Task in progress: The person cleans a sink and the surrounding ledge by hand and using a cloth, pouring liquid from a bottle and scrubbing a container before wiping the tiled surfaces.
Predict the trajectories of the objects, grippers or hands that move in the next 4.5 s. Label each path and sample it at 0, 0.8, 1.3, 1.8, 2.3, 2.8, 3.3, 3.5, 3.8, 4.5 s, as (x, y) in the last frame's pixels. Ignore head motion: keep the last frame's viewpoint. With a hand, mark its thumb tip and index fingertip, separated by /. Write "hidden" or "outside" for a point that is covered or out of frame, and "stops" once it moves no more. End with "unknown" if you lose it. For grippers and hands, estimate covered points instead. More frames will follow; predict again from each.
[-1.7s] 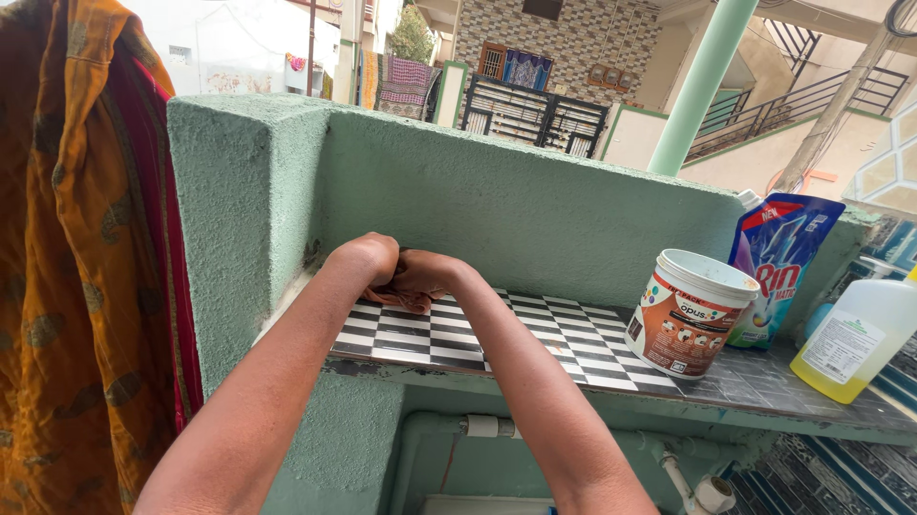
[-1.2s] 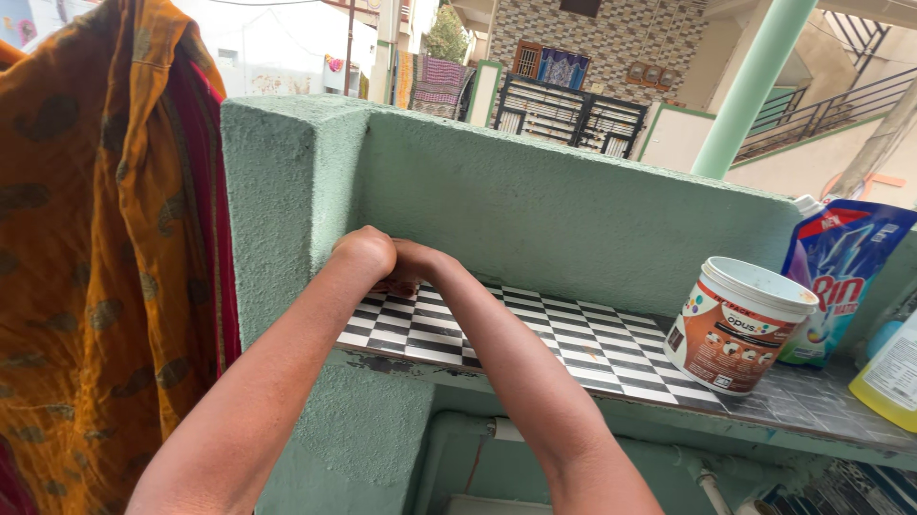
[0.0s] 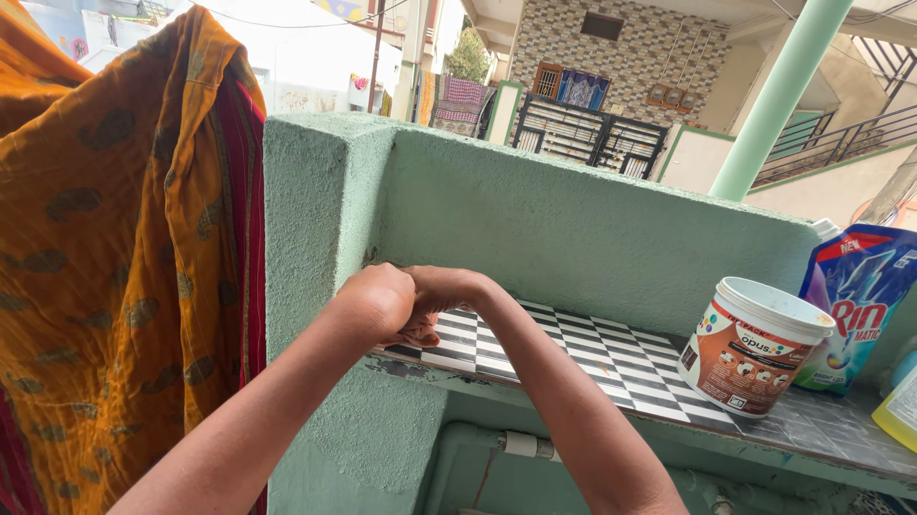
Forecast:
orange-brown cloth: (415, 332) (521, 369) (584, 378) (503, 336) (437, 305) (473, 309) (554, 323) (570, 323) (568, 328) (585, 366)
left hand: (400, 319)/(390, 313) (519, 347)/(509, 347) (572, 356)/(570, 352) (488, 324)/(479, 323) (413, 284)/(414, 283) (446, 291)/(452, 290) (536, 315)/(533, 314) (541, 317)/(544, 320) (546, 325)/(544, 325) (547, 347)/(560, 349)
right hand: (396, 327)/(388, 302) (517, 360)/(505, 337) (579, 373)/(573, 357) (496, 335)/(492, 317) (426, 291)/(429, 298) (476, 300)/(467, 287) (573, 325)/(563, 311) (588, 331)/(576, 316) (597, 334)/(583, 324) (617, 370)/(610, 359)

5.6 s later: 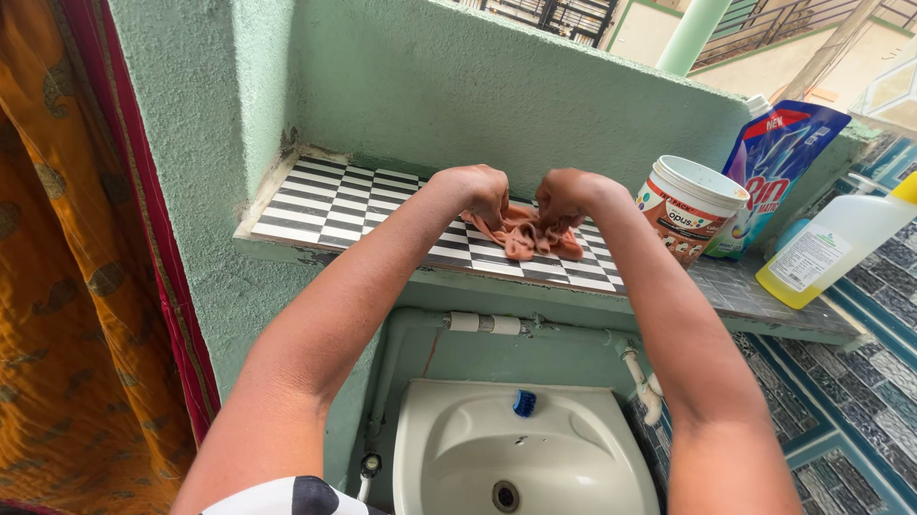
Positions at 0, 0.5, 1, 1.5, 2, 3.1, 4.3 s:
orange-brown cloth: (523, 233) (536, 244) (513, 243) (549, 253) (546, 258) (527, 247) (514, 225)
left hand: (492, 236)/(500, 223) (500, 237)/(509, 222) (487, 227)/(506, 219) (538, 254)/(513, 232) (526, 271)/(509, 248) (497, 226)/(506, 216) (481, 200)/(482, 197)
right hand: (542, 229)/(550, 224) (555, 251)/(565, 247) (522, 238)/(520, 235) (572, 251)/(575, 242) (564, 264)/(560, 253) (551, 266)/(540, 253) (537, 233)/(530, 228)

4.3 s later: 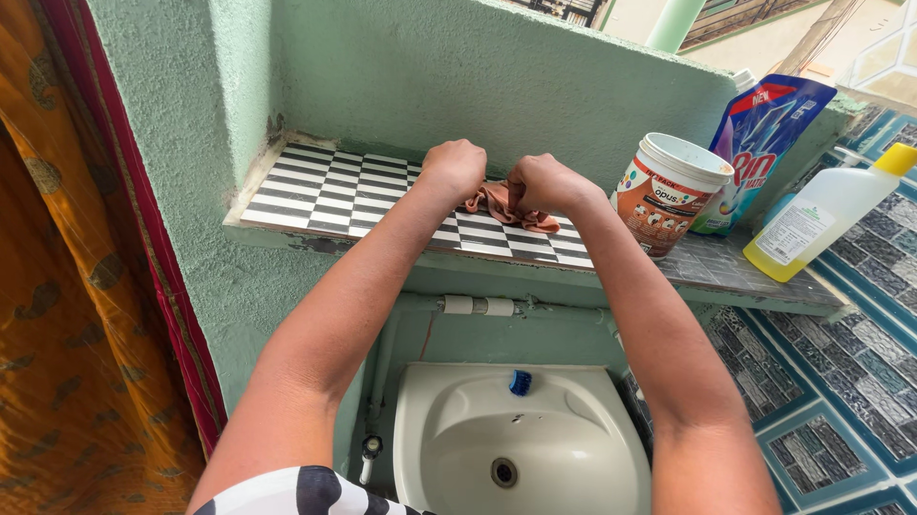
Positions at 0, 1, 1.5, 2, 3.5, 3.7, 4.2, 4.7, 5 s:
orange-brown cloth: (502, 205) (530, 216) (520, 229) (429, 221) (452, 194) (474, 188) (491, 189) (513, 221) (524, 220)
left hand: (467, 181)/(468, 177) (490, 211)/(491, 196) (486, 204)/(486, 201) (387, 195)/(387, 197) (417, 197)/(412, 184) (435, 201)/(439, 184) (459, 192)/(458, 189) (485, 235)/(487, 217) (493, 230)/(496, 214)
right hand: (524, 213)/(517, 208) (549, 214)/(542, 210) (532, 223)/(526, 221) (449, 221)/(434, 214) (466, 191)/(455, 181) (489, 187)/(479, 176) (515, 188)/(501, 186) (539, 232)/(534, 232) (527, 211)/(530, 214)

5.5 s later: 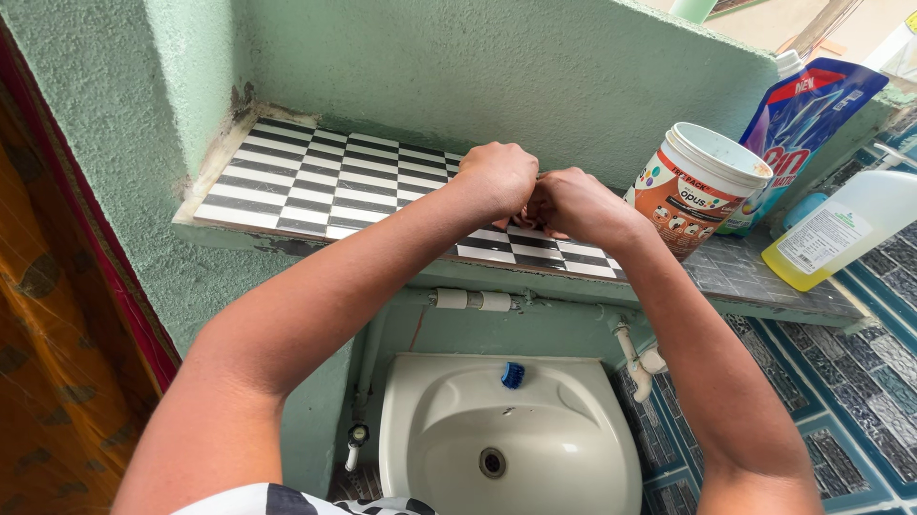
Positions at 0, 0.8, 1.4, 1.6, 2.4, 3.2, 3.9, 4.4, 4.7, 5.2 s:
orange-brown cloth: (530, 215) (531, 212) (541, 247) (536, 235) (477, 249) (352, 229) (511, 230) (433, 228) (360, 225) (368, 200)
left hand: (501, 213)/(504, 202) (506, 218)/(506, 197) (522, 233)/(514, 236) (500, 265)/(509, 242) (426, 272)/(448, 248) (319, 243)/(323, 234) (477, 214)/(475, 220) (394, 228)/(395, 224) (312, 227)/(334, 214) (319, 179)/(340, 190)
right hand: (536, 216)/(534, 215) (537, 208)/(536, 206) (560, 252)/(551, 246) (573, 272)/(557, 255) (498, 271)/(483, 235) (375, 246)/(369, 220) (527, 236)/(516, 216) (454, 236)/(441, 217) (373, 230)/(356, 206) (385, 205)/(368, 180)

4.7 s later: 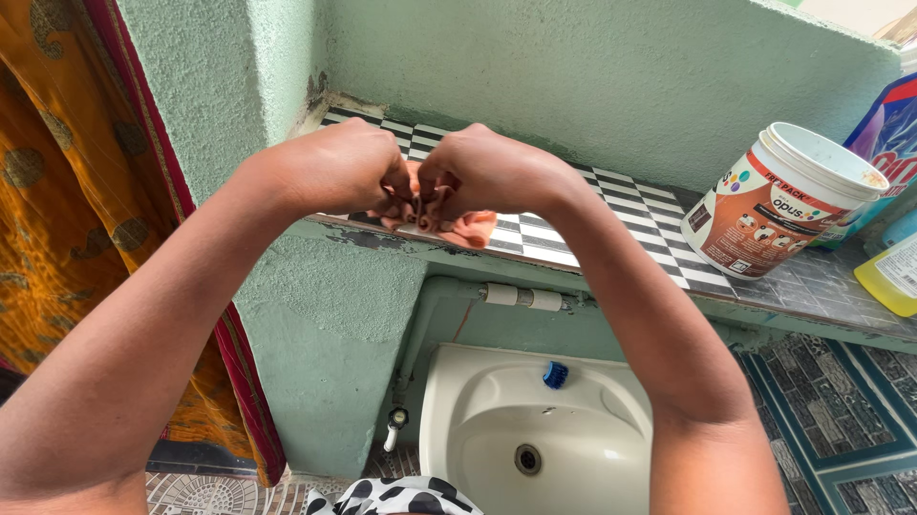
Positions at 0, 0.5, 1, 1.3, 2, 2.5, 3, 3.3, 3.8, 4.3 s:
orange-brown cloth: (430, 212) (437, 188) (454, 137) (478, 139) (569, 159) (437, 134) (392, 128) (373, 123) (355, 147) (351, 172)
left hand: (385, 211)/(406, 200) (393, 164)/(411, 176) (423, 142)/(423, 129) (441, 144)/(444, 130) (530, 157)/(531, 152) (418, 146)/(417, 136) (348, 114)/(353, 115) (342, 119)/(345, 122) (328, 157)/(326, 163) (317, 187)/(316, 194)
right hand: (443, 218)/(427, 193) (454, 193)/(438, 167) (468, 142)/(452, 124) (494, 145)/(477, 126) (584, 162)/(561, 145) (470, 152)/(444, 126) (382, 125)/(374, 120) (371, 130)/(365, 118) (360, 158)/(359, 154) (355, 196)/(354, 198)

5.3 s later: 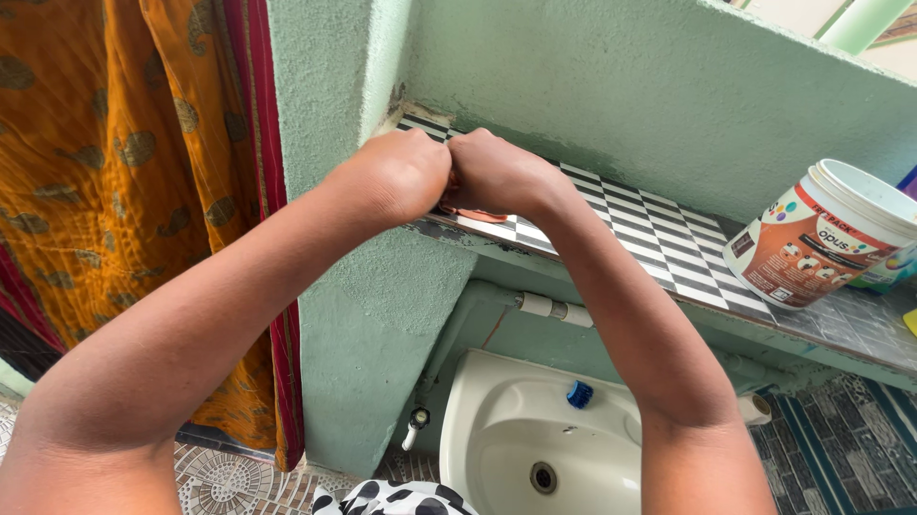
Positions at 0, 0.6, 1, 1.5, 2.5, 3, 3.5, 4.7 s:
orange-brown cloth: (461, 207) (506, 222) (557, 233) (546, 235) (543, 231) (571, 236) (519, 195) (546, 172)
left hand: (428, 180)/(422, 187) (476, 194)/(470, 198) (533, 209)/(524, 209) (518, 207)/(516, 206) (516, 208)/(513, 209) (538, 214)/(537, 211) (487, 179)/(486, 174) (511, 152)/(516, 150)
right hand: (445, 202)/(454, 192) (483, 219)/(493, 208) (540, 229)/(553, 218) (540, 232)/(547, 226) (541, 232)/(533, 217) (566, 234)/(567, 224) (523, 197)/(511, 182) (550, 174)/(541, 160)

